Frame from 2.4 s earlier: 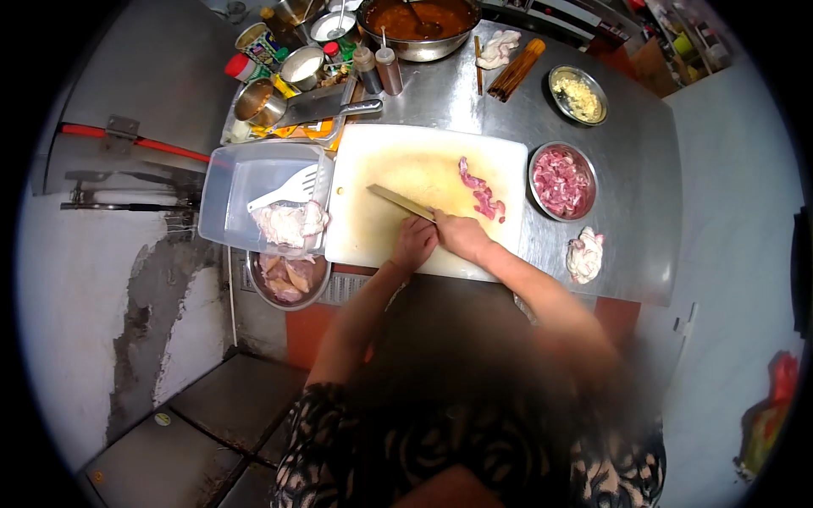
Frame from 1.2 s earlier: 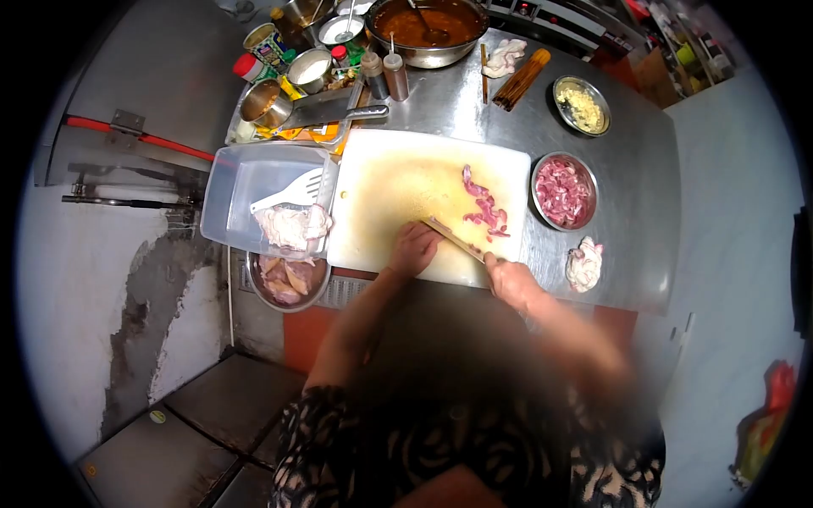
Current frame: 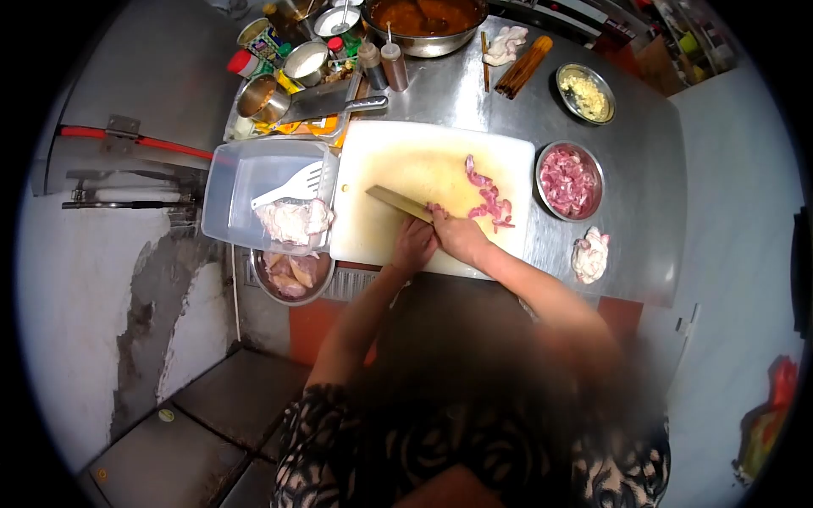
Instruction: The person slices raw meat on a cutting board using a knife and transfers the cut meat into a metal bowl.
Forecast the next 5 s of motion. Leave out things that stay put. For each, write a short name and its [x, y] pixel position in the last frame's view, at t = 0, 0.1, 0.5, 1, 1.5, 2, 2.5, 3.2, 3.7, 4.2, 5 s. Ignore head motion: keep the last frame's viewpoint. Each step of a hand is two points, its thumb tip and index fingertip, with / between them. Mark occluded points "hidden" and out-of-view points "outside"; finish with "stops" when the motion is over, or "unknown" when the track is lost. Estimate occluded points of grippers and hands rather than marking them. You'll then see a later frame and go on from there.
steel cleaver with dark handle: [403, 203] [403, 204] [454, 226] [410, 206] [458, 221] [402, 203] [452, 231] [460, 213] [402, 199] [453, 233] [460, 208]
right hand: [441, 226]/[439, 214] [443, 227]/[442, 217] [488, 256]/[490, 246] [447, 231]/[445, 221] [492, 248]/[492, 236] [440, 227]/[440, 220] [487, 260]/[481, 243] [494, 242]/[494, 234] [439, 224]/[437, 215] [486, 259]/[485, 250] [490, 238]/[492, 232]

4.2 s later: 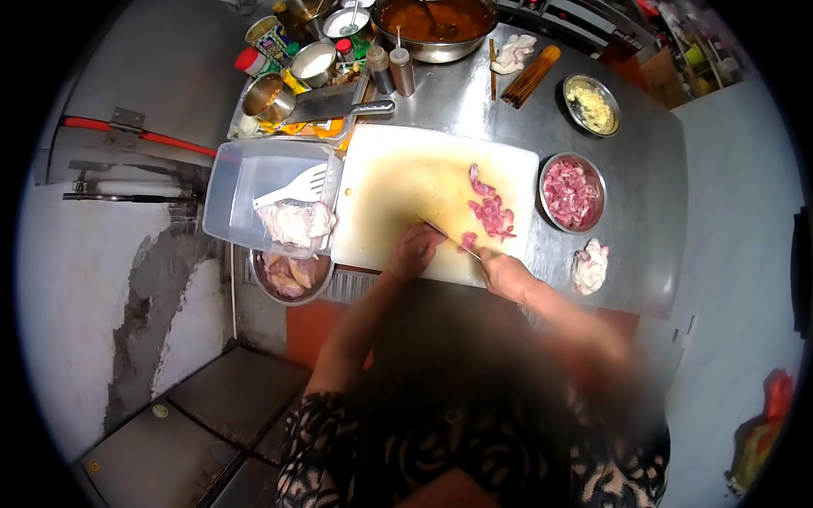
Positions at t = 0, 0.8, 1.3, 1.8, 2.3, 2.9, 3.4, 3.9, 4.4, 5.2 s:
steel cleaver with dark handle: [455, 241] [463, 216] [442, 200] [425, 226] [472, 206] [396, 213] [453, 232] [397, 214] [479, 210] [458, 226]
right hand: [487, 268]/[486, 259] [491, 247]/[493, 241] [469, 228]/[471, 224] [461, 253]/[457, 242] [497, 240]/[500, 233] [433, 237]/[434, 230] [488, 261]/[488, 251] [435, 238]/[436, 232] [496, 245]/[499, 242] [488, 254]/[491, 250]

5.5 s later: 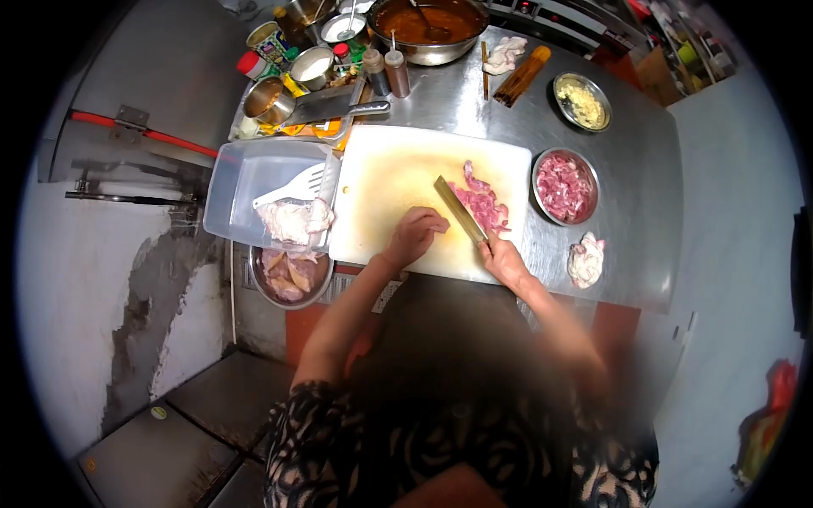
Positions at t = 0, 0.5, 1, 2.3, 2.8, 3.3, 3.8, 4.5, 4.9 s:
steel cleaver with dark handle: [461, 212] [457, 230] [420, 203] [470, 209] [410, 201] [456, 223] [437, 202] [407, 206] [450, 229]
right hand: [482, 243]/[486, 240] [487, 258]/[492, 254] [449, 228]/[453, 227] [491, 241]/[493, 234] [446, 228]/[446, 225] [485, 253]/[488, 241] [462, 229]/[464, 225] [440, 231]/[439, 222] [488, 257]/[485, 250]

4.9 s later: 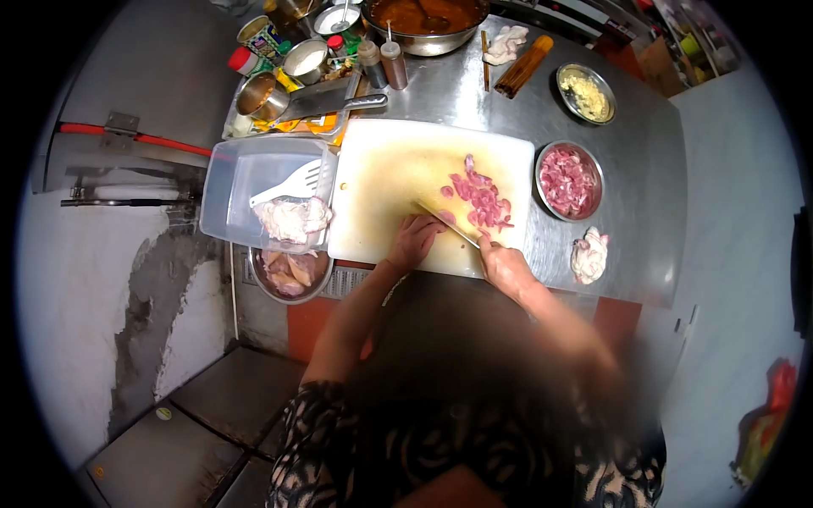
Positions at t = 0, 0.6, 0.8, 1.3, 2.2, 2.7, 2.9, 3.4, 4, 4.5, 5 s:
steel cleaver with dark handle: [451, 226] [435, 212] [465, 232] [444, 224] [448, 225] [407, 202] [413, 206] [447, 227] [427, 215] [436, 224] [510, 190]
right hand: [490, 254]/[488, 248] [466, 239]/[467, 233] [495, 258]/[496, 251] [475, 249]/[477, 247] [482, 254]/[484, 248] [437, 228]/[443, 226] [442, 229]/[446, 227] [480, 250]/[480, 243] [455, 236]/[459, 238] [461, 245]/[463, 241] [525, 232]/[529, 229]

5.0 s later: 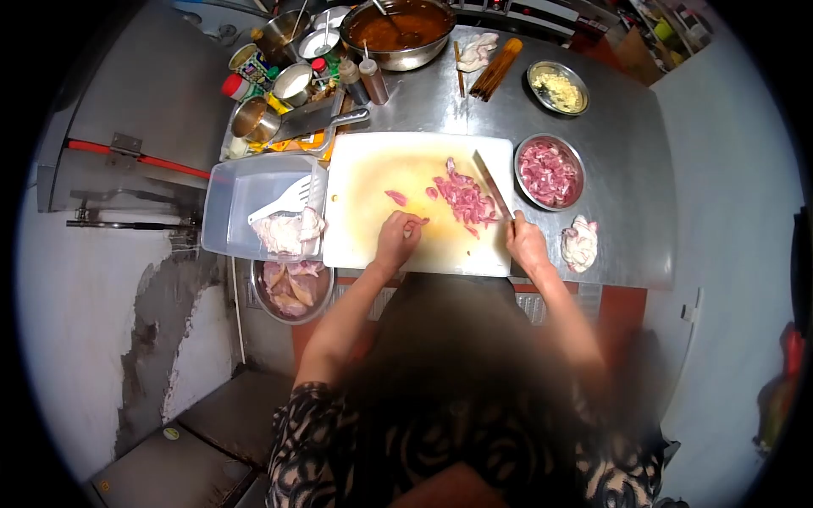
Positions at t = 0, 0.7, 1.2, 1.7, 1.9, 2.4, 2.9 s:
steel cleaver with dark handle: [492, 185] [446, 195] [503, 243] [434, 191] [467, 171] [606, 218] [597, 212]
pile of raw meat slices: [466, 198] [445, 215] [453, 216] [431, 203] [463, 184] [559, 176] [550, 177]
left hand: [419, 226]/[421, 225] [410, 204]/[407, 186] [443, 197]/[440, 181] [444, 210]/[434, 183] [474, 183]/[470, 166] [553, 155]/[550, 149] [537, 176]/[542, 163]
right hand: [510, 224]/[515, 221] [480, 226]/[480, 213] [496, 277]/[497, 279] [437, 242]/[439, 226] [470, 233]/[472, 220] [592, 252]/[590, 245] [593, 247]/[591, 248]

